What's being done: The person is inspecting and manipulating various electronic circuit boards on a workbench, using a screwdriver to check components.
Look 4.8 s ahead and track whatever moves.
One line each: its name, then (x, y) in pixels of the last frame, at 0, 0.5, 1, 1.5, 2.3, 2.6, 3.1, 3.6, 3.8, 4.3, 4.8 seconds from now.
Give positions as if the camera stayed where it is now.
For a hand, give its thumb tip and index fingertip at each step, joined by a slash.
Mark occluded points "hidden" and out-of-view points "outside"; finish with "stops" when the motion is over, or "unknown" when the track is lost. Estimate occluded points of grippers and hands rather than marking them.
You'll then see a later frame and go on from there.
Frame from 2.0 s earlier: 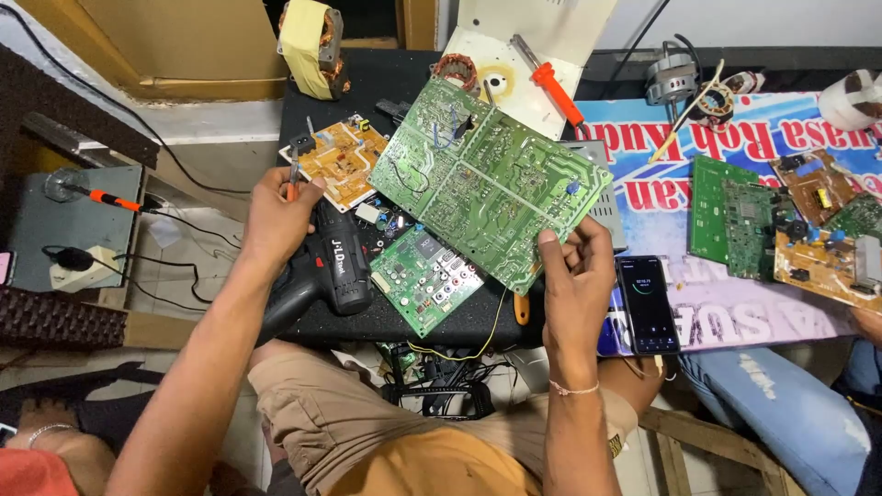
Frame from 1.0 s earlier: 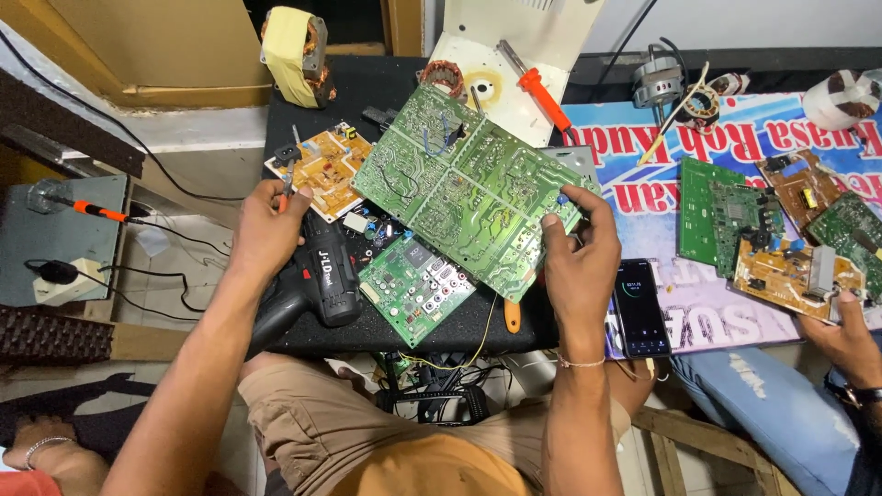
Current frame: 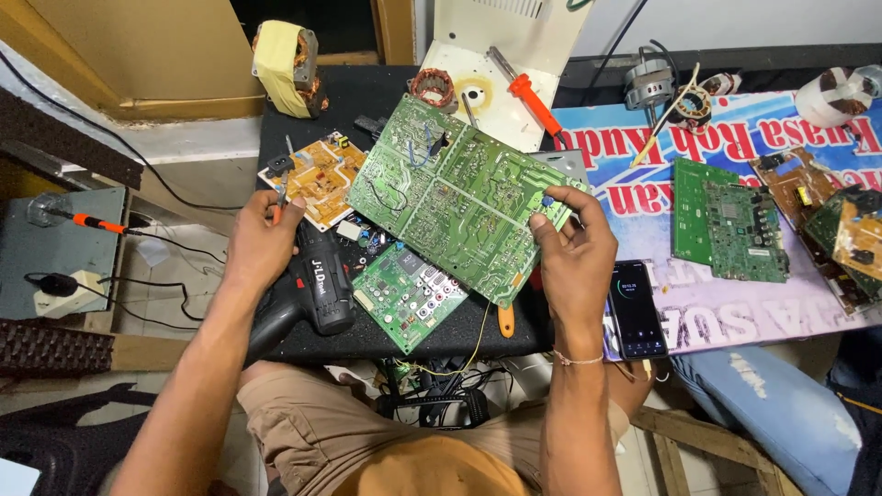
large green and orange circuit board: (462, 198) (460, 199) (449, 189) (381, 198) (355, 291) (348, 284) (350, 283) (433, 231) (464, 221) (505, 161) (439, 88)
left hand: (300, 203)/(292, 205) (301, 206)/(295, 208) (299, 208)/(296, 214) (299, 205)/(297, 215) (300, 216)/(301, 212) (304, 222)/(302, 220) (313, 220)/(309, 222) (310, 220)/(294, 222) (308, 216)/(292, 220) stops
right hand: (540, 216)/(554, 188) (538, 215)/(556, 182) (517, 224)/(553, 199) (449, 262)/(451, 248) (395, 380)/(391, 338) (376, 403)/(377, 303) (344, 368)/(345, 329) (426, 255)/(430, 233) (460, 226)/(466, 207) (534, 203)/(543, 188) (466, 74)/(461, 70)

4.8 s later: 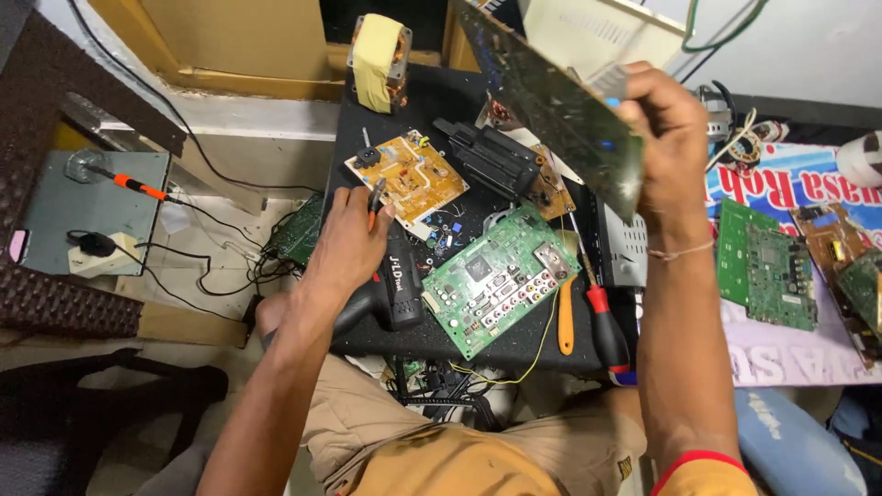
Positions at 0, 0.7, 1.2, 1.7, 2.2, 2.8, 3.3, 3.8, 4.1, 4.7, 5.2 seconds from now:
large green and orange circuit board: (551, 107) (552, 59) (510, 86) (518, 117) stops
gray vented metal box: (624, 245) (624, 245) (624, 245) (624, 245) (624, 245) (624, 245) (624, 245) (639, 227) stops
left hand: (391, 208)/(376, 213) (388, 207)/(374, 208) (389, 207)/(375, 205) (388, 210)/(373, 205) (389, 209)/(371, 205) (388, 206)/(372, 197) (385, 202)/(373, 195) (388, 205)/(373, 197) (388, 204)/(374, 197) (391, 208)/(366, 191) (387, 210)/(365, 190)
right hand: (619, 106)/(603, 99) (599, 73)/(590, 69) (543, 86)/(541, 80) (555, 168)/(548, 144) (566, 211)/(567, 200) (496, 271)/(513, 228) (514, 257)/(518, 244) (597, 249)/(665, 227) (603, 248)/(653, 221) (545, 219)/(536, 196) (526, 191)/(505, 181)

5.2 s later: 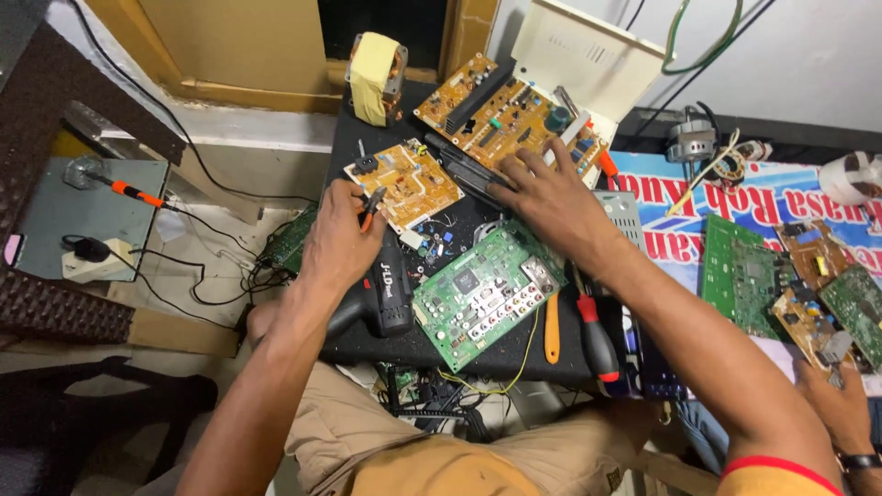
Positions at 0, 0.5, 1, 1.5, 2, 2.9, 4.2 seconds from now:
black plastic TV speaker: (471, 169) (473, 174) (469, 174) (469, 162) (480, 160) (472, 163) (510, 216)
left hand: (381, 218)/(359, 199) (381, 217)/(360, 196) (373, 212)/(366, 188) (382, 219)/(377, 196) (384, 219)/(378, 197) (377, 214)/(374, 190) (385, 209)/(375, 188)
right hand: (515, 201)/(495, 192) (491, 203)/(488, 189) (508, 211)/(479, 208) (492, 203)/(468, 183) (494, 167)/(486, 161) (479, 180)/(478, 164) (534, 265)/(563, 239)

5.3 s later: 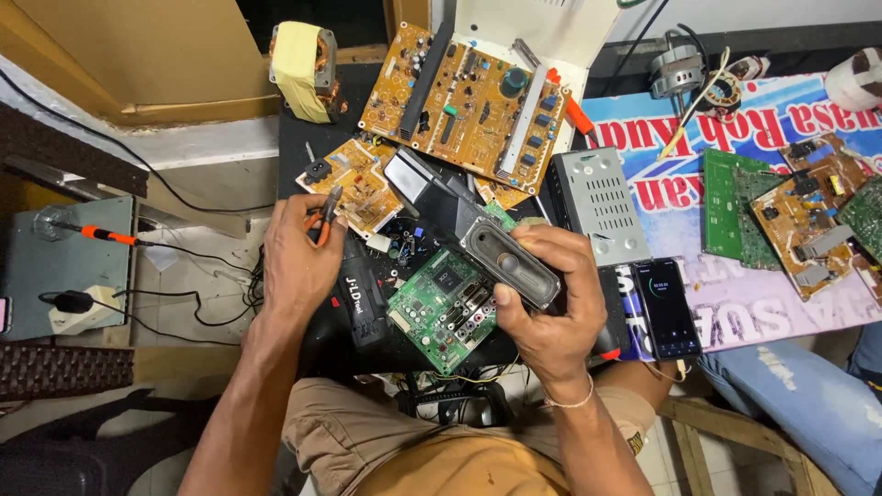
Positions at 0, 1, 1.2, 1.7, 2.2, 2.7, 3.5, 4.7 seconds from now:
orange-handled cutting pliers: (327, 214) (331, 215) (329, 216) (327, 216) (312, 207) (290, 199) (300, 205) (312, 210)
black plastic TV speaker: (471, 229) (482, 232) (485, 229) (526, 156) (502, 132) (499, 140) (503, 144) (486, 124)
left hand: (339, 223)/(326, 205) (341, 226)/(329, 209) (340, 226)/(328, 209) (339, 227)/(327, 209) (333, 214)/(315, 197) (323, 203)/(300, 185) (329, 209)/(303, 188) (331, 217)/(314, 199)
right hand: (495, 280)/(524, 245) (518, 277)/(533, 240) (524, 272)/(537, 235) (546, 194)/(574, 160) (502, 153)/(515, 128) (491, 194)/(495, 166) (506, 179)/(507, 167) (445, 384)/(426, 310)

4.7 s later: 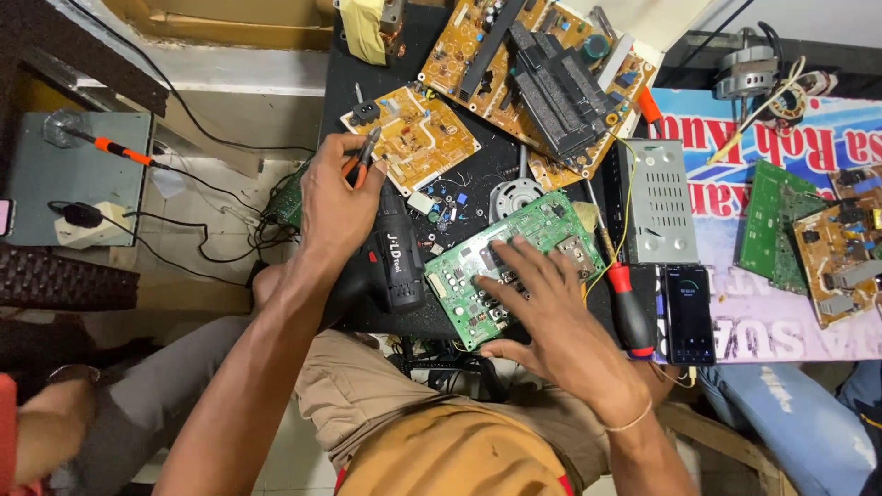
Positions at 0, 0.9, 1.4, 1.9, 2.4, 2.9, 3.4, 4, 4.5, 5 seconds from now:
orange-handled cutting pliers: (362, 157) (372, 163) stops
green circuit board with AV jacks: (513, 269) (541, 266) (662, 206) (562, 312) (523, 283) (521, 279) (521, 277) (515, 277) (510, 277) (527, 287)
left hand: (382, 168)/(366, 146) (390, 171)/(376, 152) (389, 174)/(376, 152) (390, 176)/(379, 155) stops
right hand: (479, 358)/(472, 281) (525, 324)/(531, 261) (754, 252)/(727, 227) (552, 371)/(547, 321) (551, 321)/(524, 306) (571, 300)/(535, 296) (591, 301)/(561, 283) (582, 347)/(577, 335) (531, 367)/(510, 377) (539, 354)/(554, 402)

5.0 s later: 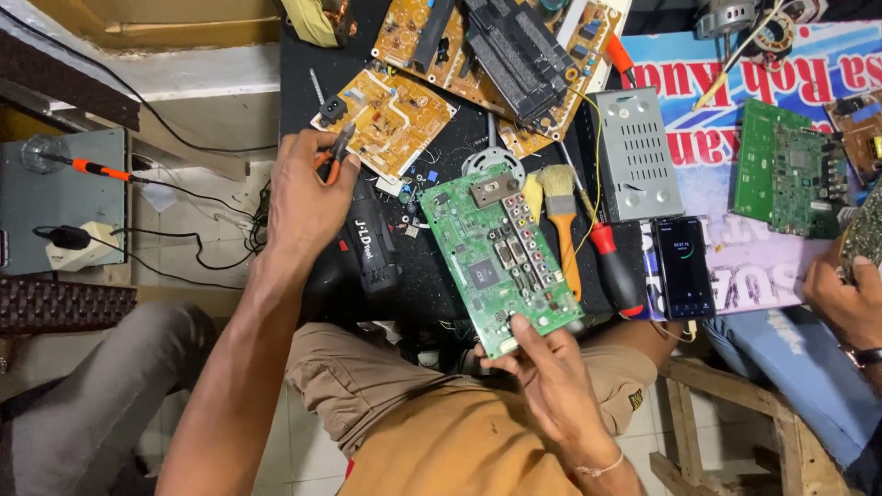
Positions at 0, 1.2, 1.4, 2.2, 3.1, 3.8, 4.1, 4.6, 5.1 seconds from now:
orange-handled cutting pliers: (336, 153) (338, 154) (338, 154) (338, 155) (336, 156) (339, 155) (338, 155) (338, 154) (394, 186)
green circuit board with AV jacks: (500, 258) (505, 261) (504, 261) (496, 261) (506, 217) (494, 222) stops
left hand: (353, 160)/(338, 145) (351, 164)/(339, 148) (351, 163)/(338, 147) (354, 160)/(340, 147) (352, 165)/(341, 148) (351, 162)/(342, 148) (353, 162)/(341, 147) (351, 162)/(341, 144) (407, 191)/(405, 158)
right hand: (518, 325)/(537, 371) (593, 252)/(572, 245) (603, 268)/(571, 247) (513, 320)/(521, 247) (567, 248)/(560, 232) (563, 240)/(552, 226) (560, 240)/(548, 224) (559, 242)/(547, 226) (555, 235)/(543, 217)

